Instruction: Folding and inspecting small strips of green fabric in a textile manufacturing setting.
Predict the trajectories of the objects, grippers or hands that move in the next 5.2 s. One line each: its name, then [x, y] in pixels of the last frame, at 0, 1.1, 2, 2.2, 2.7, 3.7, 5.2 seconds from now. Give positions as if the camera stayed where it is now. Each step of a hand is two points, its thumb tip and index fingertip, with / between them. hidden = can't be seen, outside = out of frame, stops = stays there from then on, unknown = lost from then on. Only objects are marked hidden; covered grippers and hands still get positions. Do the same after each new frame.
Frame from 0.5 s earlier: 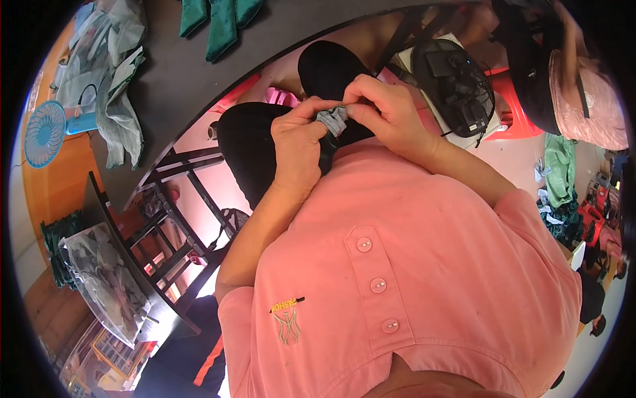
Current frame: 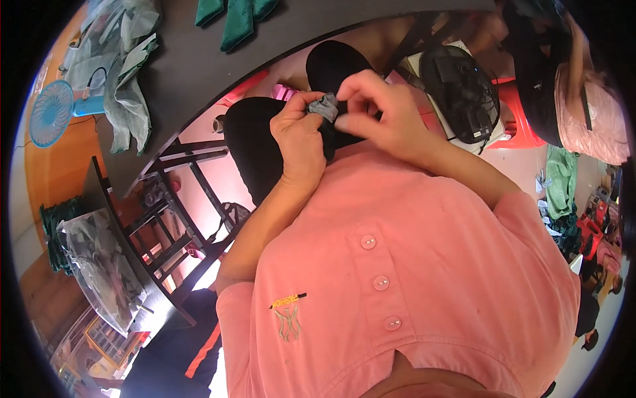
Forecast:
green satin fabric strip: [324, 113] [327, 101] [334, 110] [347, 108] [355, 115] [255, 119] [265, 126]
left hand: [320, 113]/[329, 100] [326, 101]/[326, 91] [336, 112]/[341, 105] [345, 106]/[350, 105] [367, 125]/[362, 144] [241, 132]/[301, 143] [282, 131]/[294, 121]
right hand: [346, 123]/[348, 103] [320, 99]/[316, 89] [322, 92]/[333, 89] [336, 79]/[347, 75] [286, 99]/[291, 93] [289, 91]/[282, 81] [310, 114]/[308, 101]

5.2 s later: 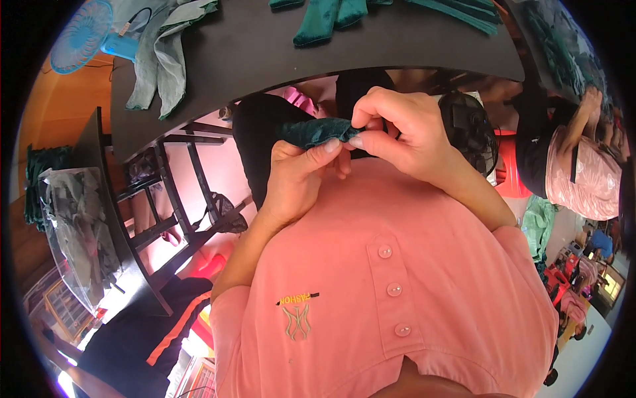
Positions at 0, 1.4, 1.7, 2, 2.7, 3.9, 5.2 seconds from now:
green satin fabric strip: [318, 132] [323, 131] [345, 130] [381, 92] [379, 98] outside hidden
gray-green inside-out fabric strip: [170, 58] [170, 58] [170, 58] [170, 58] [170, 58] [170, 58] [235, 20]
left hand: [332, 141]/[345, 135] [367, 181]/[360, 171] [370, 183]/[368, 177] [341, 156]/[349, 107] [359, 146]/[371, 130] [229, 106]/[236, 95] [253, 85]/[254, 67]
right hand: [363, 134]/[369, 123] [339, 135]/[339, 122] [330, 116]/[329, 110] [400, 60]/[390, 51] [386, 107]/[386, 91] outside [278, 12]/[303, 26]

